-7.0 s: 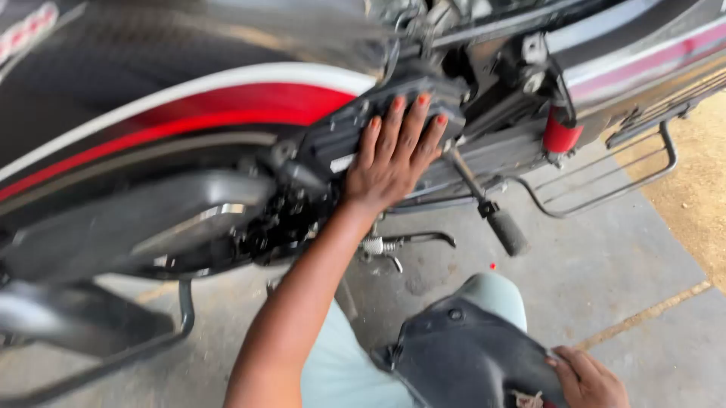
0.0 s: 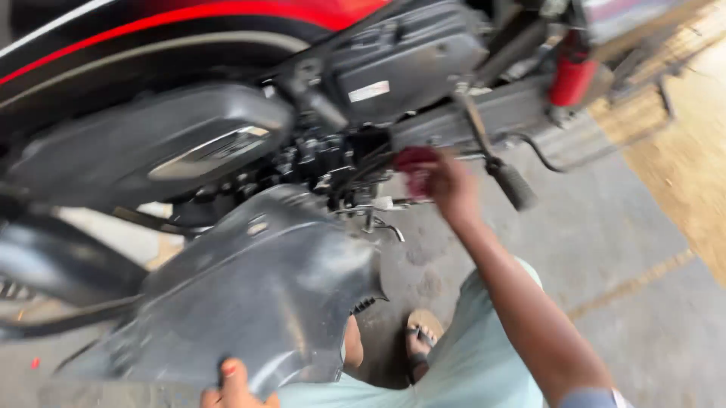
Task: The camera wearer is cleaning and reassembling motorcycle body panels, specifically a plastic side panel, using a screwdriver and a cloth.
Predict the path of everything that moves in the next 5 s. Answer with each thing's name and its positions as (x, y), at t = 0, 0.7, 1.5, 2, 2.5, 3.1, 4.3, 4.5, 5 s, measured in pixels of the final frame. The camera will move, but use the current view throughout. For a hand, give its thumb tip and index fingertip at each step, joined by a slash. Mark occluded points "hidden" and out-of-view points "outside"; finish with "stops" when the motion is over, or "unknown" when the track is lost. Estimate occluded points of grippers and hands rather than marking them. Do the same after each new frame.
black plastic side panel with red and white stripes: (250, 300) (320, 279) (290, 252) (313, 275) (421, 337) (428, 129) (472, 147) (464, 149) (457, 146)
maroon cloth: (416, 170) (318, 224) (296, 326) (465, 304) (476, 253) (490, 190) (524, 185) (518, 187) (514, 186)
left hand: (249, 360)/(255, 362) (292, 319)/(297, 307) (266, 320)/(273, 309) (261, 316)/(265, 299) (322, 305)/(328, 295) (336, 195)/(315, 184) unknown
right hand: (433, 176)/(430, 163) (337, 247)/(324, 234) (323, 341)/(308, 333) (474, 281)/(488, 290) (482, 357)/(502, 330) (529, 141)/(502, 150) (557, 160)/(516, 157) (550, 159)/(514, 163) (550, 156)/(508, 156)

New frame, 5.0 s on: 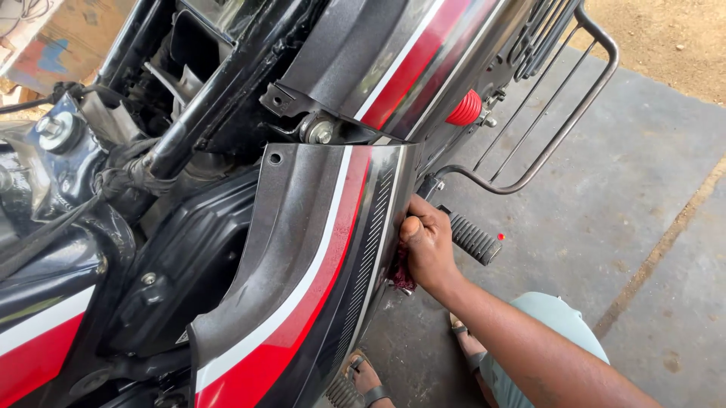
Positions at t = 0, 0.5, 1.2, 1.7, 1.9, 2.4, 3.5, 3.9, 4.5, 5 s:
black plastic side panel with red and white stripes: (304, 278) (271, 259) (252, 268) (273, 264) (266, 266) (275, 258) (273, 252) (279, 255) (256, 229) (237, 245)
maroon cloth: (402, 272) (365, 272) (360, 287) (349, 299) (344, 303) (346, 304) (374, 271) (367, 289) (339, 280) (351, 265)
right hand: (412, 228)/(385, 217) (379, 222)/(369, 213) (366, 240)/(367, 212) (344, 258)/(353, 194) (346, 276)/(351, 202) (347, 270)/(340, 220) (381, 222)/(377, 218) (374, 245)/(371, 220) (315, 244)/(332, 202) (331, 229)/(340, 215)

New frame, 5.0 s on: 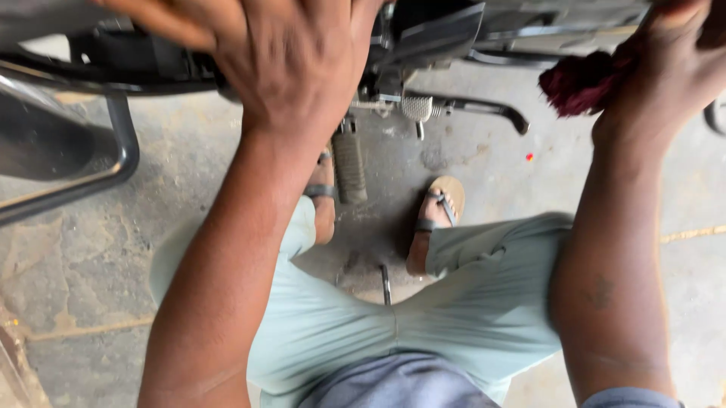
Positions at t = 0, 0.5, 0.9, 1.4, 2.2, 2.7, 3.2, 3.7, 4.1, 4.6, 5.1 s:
maroon cloth: (581, 84) (601, 85) (448, 182) (387, 55) hidden hidden hidden hidden hidden hidden hidden
small beige rag: hidden hidden hidden (494, 11) (366, 105) (309, 124) (335, 49) (293, 37) (254, 26) (280, 33) (290, 26)
left hand: (354, 19)/outside outside/(344, 40) outside outside (371, 133)/(393, 112) (359, 105)/outside (364, 27)/outside (323, 38)/outside outside (289, 13)/outside (299, 12)/outside
right hand: (677, 9)/(659, 8) (690, 30)/(669, 39) (420, 223)/(459, 214) (391, 11)/(448, 22) (471, 82)/(362, 78) (549, 18)/(481, 19) (456, 69)/(475, 113) (260, 1)/(373, 33) (318, 59)/(303, 30) (273, 10)/outside (372, 70)/(369, 51)

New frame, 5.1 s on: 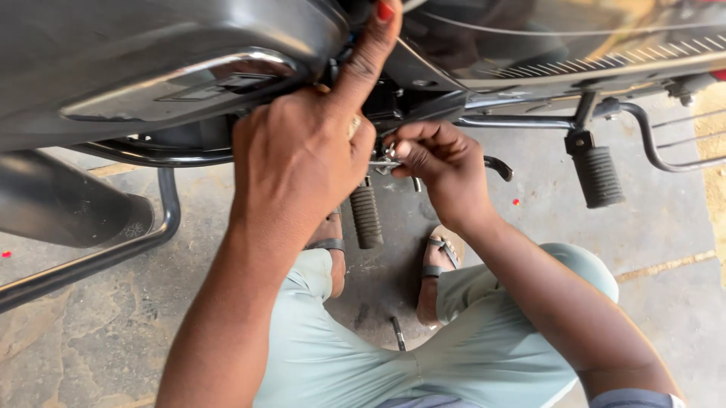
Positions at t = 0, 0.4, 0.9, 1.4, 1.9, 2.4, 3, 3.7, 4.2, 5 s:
black plastic side panel with red and white stripes: (573, 40) (555, 52) (545, 61) (538, 56) (527, 58) (504, 64) (503, 66) (507, 62) (507, 61) (518, 46)
small beige rag: (354, 127) (369, 105) (375, 82) (376, 83) (371, 85) hidden hidden hidden hidden hidden
small metal screw: (390, 151) (473, 95) (455, 103) (436, 112) (418, 74) (403, 75) (403, 79) (403, 75) stops
left hand: (353, 115)/(382, 12) (388, 92)/(379, 4) (400, 71)/(350, 7) (398, 68)/(360, 7) (393, 69)/(355, 11) (379, 73)/(354, 22) (379, 76)/(355, 33) (378, 77)/(349, 32) (372, 69)/(360, 29) (366, 66)/(344, 18)
right hand: (399, 150)/(396, 137) (494, 86)/(474, 96) (464, 106)/(460, 93) (453, 113)/(438, 102) (413, 85)/(412, 78) (415, 86)/(404, 88) (408, 88)/(401, 85) (413, 83)/(409, 82) (410, 83)/(398, 86) (412, 87)/(409, 82)

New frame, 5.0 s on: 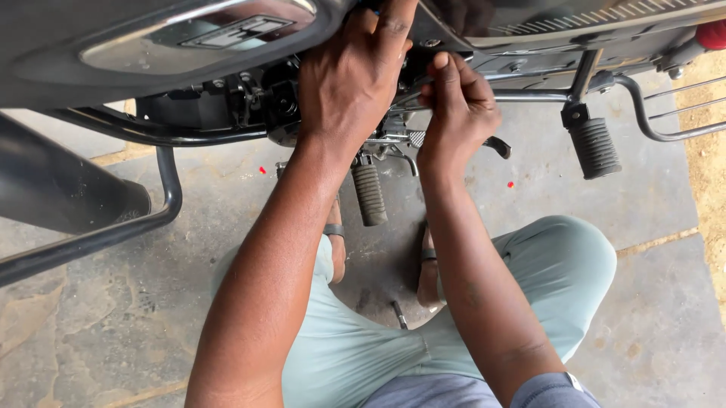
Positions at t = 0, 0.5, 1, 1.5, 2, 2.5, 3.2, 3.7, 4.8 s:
black plastic side panel with red and white stripes: (556, 17) (561, 21) (561, 27) (560, 38) outside stops
small beige rag: hidden hidden hidden hidden hidden (296, 115) (342, 133) (397, 105) (400, 127)
small metal screw: (432, 43) (440, 36) (440, 49) (435, 64) (453, 60) (453, 60) hidden hidden hidden
small metal screw: hidden hidden hidden hidden hidden hidden (634, 149) outside outside
left hand: (405, 35)/outside (399, 33)/outside (391, 39)/outside (386, 44)/(410, 3) (399, 77)/(439, 28) (333, 49)/(333, 22) (390, 76)/(395, 57) (422, 94)/(419, 12) (431, 124)/outside
right hand: (445, 59)/(440, 56) (438, 43)/(426, 45) (457, 43)/(447, 48) (438, 64)/(442, 66) (416, 108)/(412, 108) (345, 83)/(350, 74) (667, 134)/(666, 133) outside outside

